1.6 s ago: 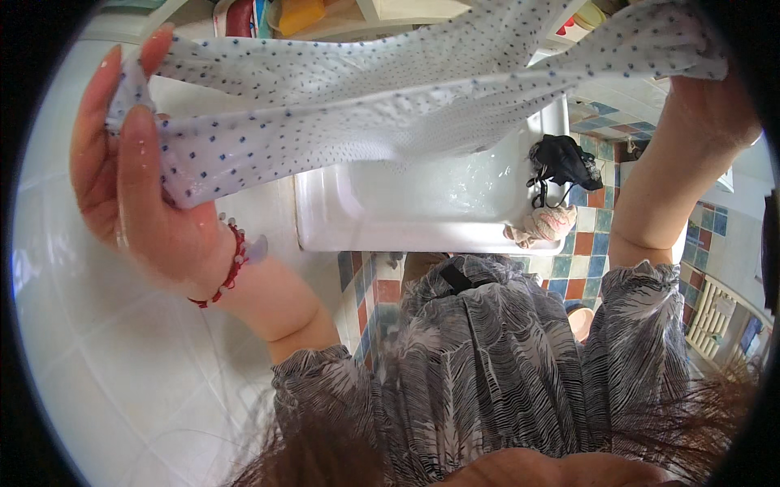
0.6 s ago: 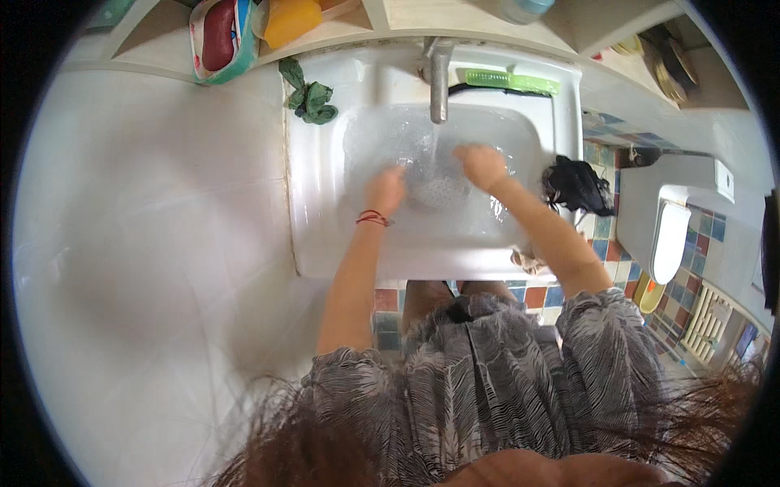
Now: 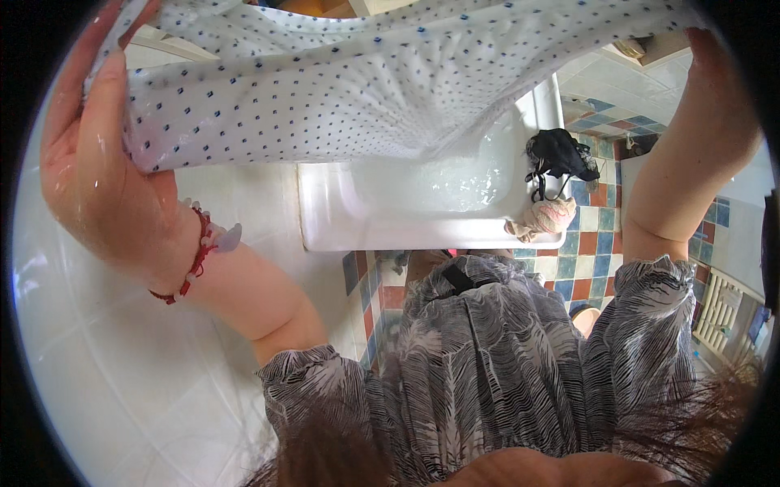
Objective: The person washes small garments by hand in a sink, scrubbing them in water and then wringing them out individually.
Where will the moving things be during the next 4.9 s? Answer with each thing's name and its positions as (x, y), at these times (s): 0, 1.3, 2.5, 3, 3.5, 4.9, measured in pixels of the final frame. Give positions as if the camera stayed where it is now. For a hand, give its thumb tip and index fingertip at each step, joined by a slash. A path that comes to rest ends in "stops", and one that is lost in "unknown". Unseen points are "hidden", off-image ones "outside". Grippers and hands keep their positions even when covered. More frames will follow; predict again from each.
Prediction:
white polka-dot underwear: (378, 85) (419, 149) hidden (427, 15) (438, 128) (397, 186)
left hand: (148, 52)/(146, 11) (437, 163)/(437, 150) (434, 41)/(426, 51) (461, 98)/(448, 66) (425, 129)/(427, 96) (339, 150)/(387, 116)
right hand: outside (433, 167)/(429, 156) unknown

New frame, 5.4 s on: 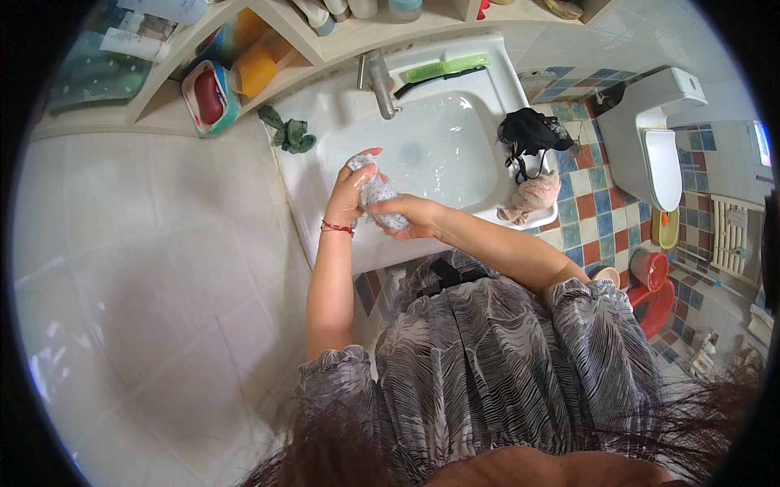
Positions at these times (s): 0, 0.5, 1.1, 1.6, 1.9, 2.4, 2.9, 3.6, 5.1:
white polka-dot underwear: (378, 194) (379, 207) (329, 245) (360, 234) (373, 226) (379, 225) (386, 220) (410, 210) (490, 185)
black strappy underwear: (533, 131) (533, 131) (533, 131) (533, 131) (533, 131) (533, 131) (533, 131) (533, 131) (585, 170)
left hand: (374, 167)/(378, 153) (372, 188)/(364, 178) (274, 253)/(297, 228) (351, 207)/(348, 212) (367, 211)/(362, 215) (372, 210)/(367, 212) (380, 201)/(376, 204) (397, 205)/(406, 194) (474, 167)/(512, 160)
right hand: (371, 207)/(369, 212) (376, 232)/(384, 208) (344, 227)/(324, 251) (352, 250)/(354, 248) (363, 248)/(369, 241) (369, 244)/(379, 237) (379, 240)/(388, 230) (463, 215)/(465, 187) (600, 178)/(576, 167)

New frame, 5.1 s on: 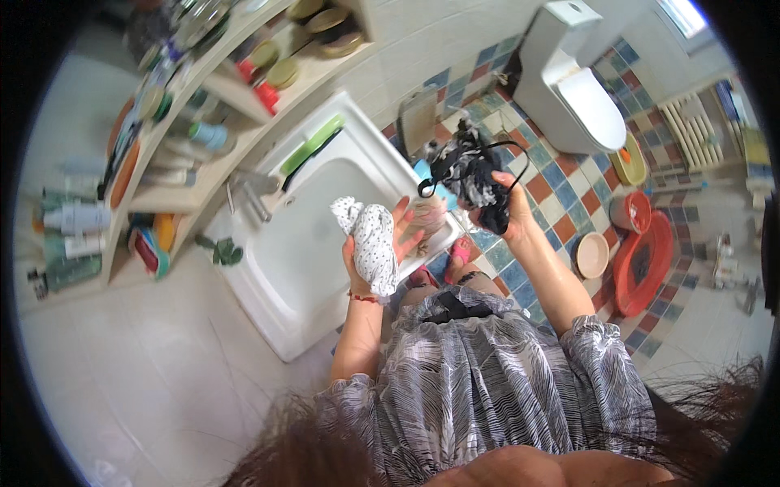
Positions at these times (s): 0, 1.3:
white polka-dot underwear: (370, 243) (431, 124)
black strappy underwear: (473, 174) (450, 94)
left hand: (346, 236)/(386, 208) (471, 120)/(473, 108)
right hand: (494, 172)/(468, 173) (458, 115)/(458, 91)

